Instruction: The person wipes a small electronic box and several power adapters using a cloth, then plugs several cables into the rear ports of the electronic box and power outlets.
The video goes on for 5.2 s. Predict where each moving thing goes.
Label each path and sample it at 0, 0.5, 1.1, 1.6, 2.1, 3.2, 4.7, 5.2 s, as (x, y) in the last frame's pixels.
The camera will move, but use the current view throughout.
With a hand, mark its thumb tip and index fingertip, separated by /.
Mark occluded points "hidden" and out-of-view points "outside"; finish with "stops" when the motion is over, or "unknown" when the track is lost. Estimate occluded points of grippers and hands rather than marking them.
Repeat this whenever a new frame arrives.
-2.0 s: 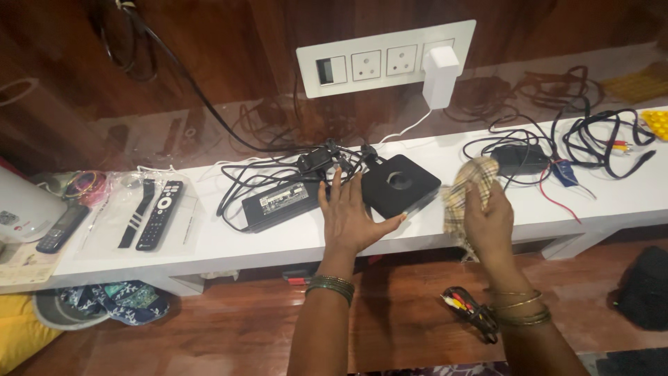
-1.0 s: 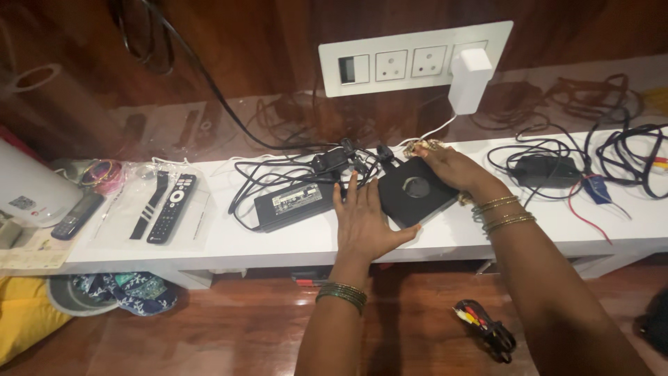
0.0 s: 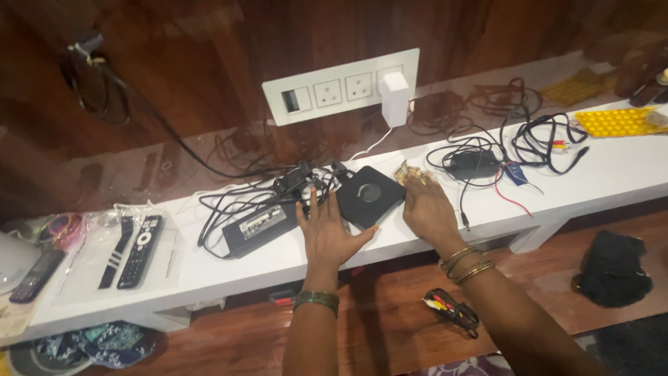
checkered beige cloth: (410, 175) (411, 176) (417, 195) (408, 207) (419, 178) (412, 175) (439, 203) (351, 214)
small black power adapter with cord: (473, 164) (473, 164) (473, 164) (473, 164) (473, 164) (478, 145) (366, 212) (363, 211)
left hand: (377, 230)/(329, 192) (377, 229)/(335, 192) (376, 226)/(337, 191) (377, 227)/(337, 192) (372, 221)/(337, 198) (475, 168)/(455, 132) (378, 225)/(351, 205) (373, 223)/(351, 207)
right hand: (409, 194)/(407, 181) (410, 197)/(408, 184) (401, 219)/(409, 200) (397, 232)/(401, 215) (412, 200)/(413, 184) (412, 203)/(413, 180) (456, 190)/(450, 188) (365, 217)/(362, 211)

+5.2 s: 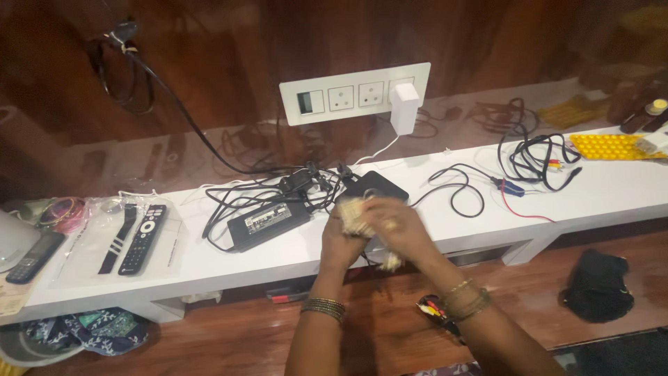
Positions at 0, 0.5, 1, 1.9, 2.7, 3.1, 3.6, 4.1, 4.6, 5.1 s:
checkered beige cloth: (357, 216) (387, 202) (373, 200) (371, 200) (342, 207) (356, 208) (383, 198) (378, 199) (392, 212) (408, 210)
small black power adapter with cord: (368, 213) (365, 212) (363, 214) (358, 218) (353, 224) (350, 227) (368, 215) (363, 217) (367, 211) (370, 210)
right hand: (370, 220)/(367, 214) (391, 194)/(385, 188) (375, 190)/(374, 190) (387, 207)/(386, 201) (350, 215)/(352, 214) (360, 226)/(353, 215) (392, 194)/(381, 196) (385, 203)/(379, 192) (398, 206)/(392, 194) (410, 201)/(415, 198)

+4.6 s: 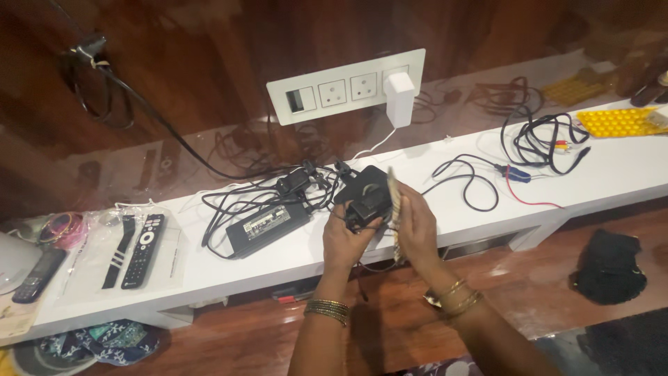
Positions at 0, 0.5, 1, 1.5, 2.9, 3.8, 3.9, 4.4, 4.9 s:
checkered beige cloth: (395, 207) (411, 203) (419, 244) (465, 258) (441, 233) (442, 205) (435, 206) (415, 211) (419, 221)
small black power adapter with cord: (368, 207) (371, 205) (375, 205) (451, 185) (413, 215) (322, 216) (322, 217) (310, 242) (310, 242)
left hand: (380, 221)/(358, 206) (380, 220)/(357, 207) (387, 217)/(364, 202) (437, 244)/(416, 234) (421, 234)/(407, 204) (321, 216)/(297, 208) (322, 219)/(297, 212) (405, 232)/(405, 222) (408, 236)/(411, 236)
right hand: (400, 200)/(393, 188) (413, 194)/(417, 191) (415, 200)/(413, 199) (438, 181)/(442, 182) (426, 184)/(424, 194) (438, 181)/(443, 198) (430, 182)/(438, 199) (413, 192)/(424, 202) (415, 197)/(424, 208)

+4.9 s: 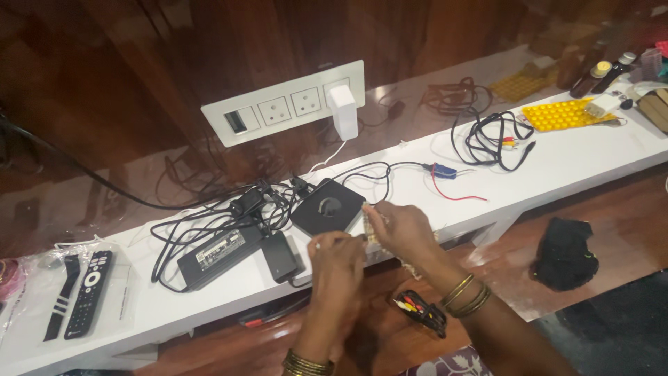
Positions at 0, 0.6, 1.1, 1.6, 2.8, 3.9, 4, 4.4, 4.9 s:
checkered beige cloth: (374, 232) (374, 213) (413, 220) (372, 222) (364, 211) (385, 220) (386, 220) (386, 208) (398, 223)
left hand: (362, 250)/(365, 249) (356, 224)/(343, 199) (319, 203)/(311, 192) (357, 202)/(354, 195) (366, 219)/(366, 238) (384, 236)/(382, 232) (383, 235)/(384, 235) (380, 236)/(379, 215) (382, 235)/(378, 217)
right hand: (367, 209)/(378, 218) (367, 190)/(379, 201) (397, 181)/(404, 194) (369, 202)/(373, 197) (362, 214)/(366, 201) (382, 194)/(391, 209) (384, 193)/(392, 208) (385, 194)/(393, 192) (382, 197)/(397, 211)

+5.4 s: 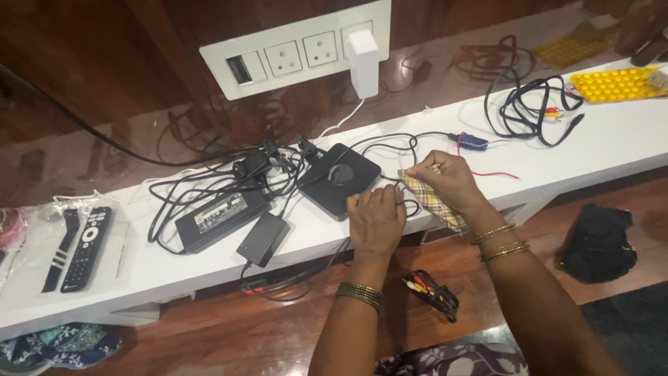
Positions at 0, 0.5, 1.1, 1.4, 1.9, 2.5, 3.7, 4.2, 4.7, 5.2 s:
checkered beige cloth: (428, 198) (416, 200) (420, 188) (415, 181) (417, 187) (419, 198) (429, 189) (410, 185) (418, 187) (421, 188)
small black power adapter with cord: (263, 239) (263, 239) (263, 239) (263, 239) (263, 239) (263, 239) (263, 239) (263, 239) (263, 228) (296, 220)
left hand: (401, 200)/(394, 198) (395, 201)/(392, 187) (399, 202)/(396, 193) (400, 205)/(396, 193) (402, 200)/(397, 185) (400, 201)/(394, 192) (399, 203)/(398, 189) (400, 203)/(398, 192) (298, 217)/(284, 219) (316, 229)/(292, 215)
right hand: (412, 172)/(411, 174) (401, 175)/(400, 172) (423, 150)/(432, 163) (419, 158)/(422, 162) (403, 168)/(409, 166) (394, 181)/(402, 177) (430, 145)/(433, 173) (398, 164)/(410, 179) (408, 156)/(422, 170) (412, 152)/(426, 169)

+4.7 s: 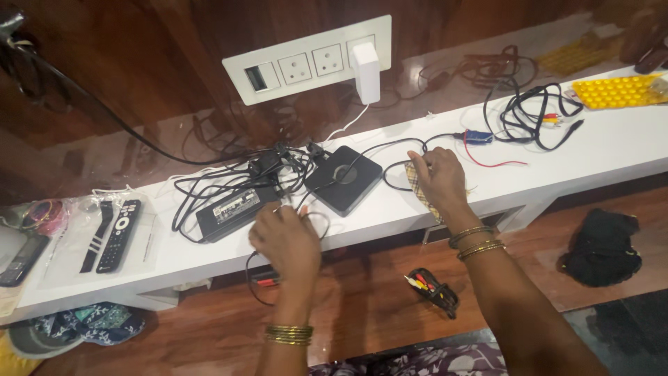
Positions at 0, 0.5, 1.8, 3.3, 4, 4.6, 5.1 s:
checkered beige cloth: (420, 186) (423, 187) (415, 184) (445, 167) (449, 196) (449, 188) (451, 196)
small black power adapter with cord: (273, 221) (306, 215) (386, 207) (394, 135) (371, 133) (369, 135) (364, 132)
left hand: (305, 211)/(293, 212) (322, 223)/(300, 209) (399, 222)/(385, 192) (413, 143)/(404, 127) (396, 150)/(382, 121) (393, 207)/(383, 199) (376, 145)/(373, 138)
right hand: (410, 156)/(424, 170) (414, 152)/(428, 169) (414, 179)/(422, 179) (446, 145)/(454, 159) (433, 161)/(440, 161) (436, 158)/(444, 158) (446, 153)/(452, 155)

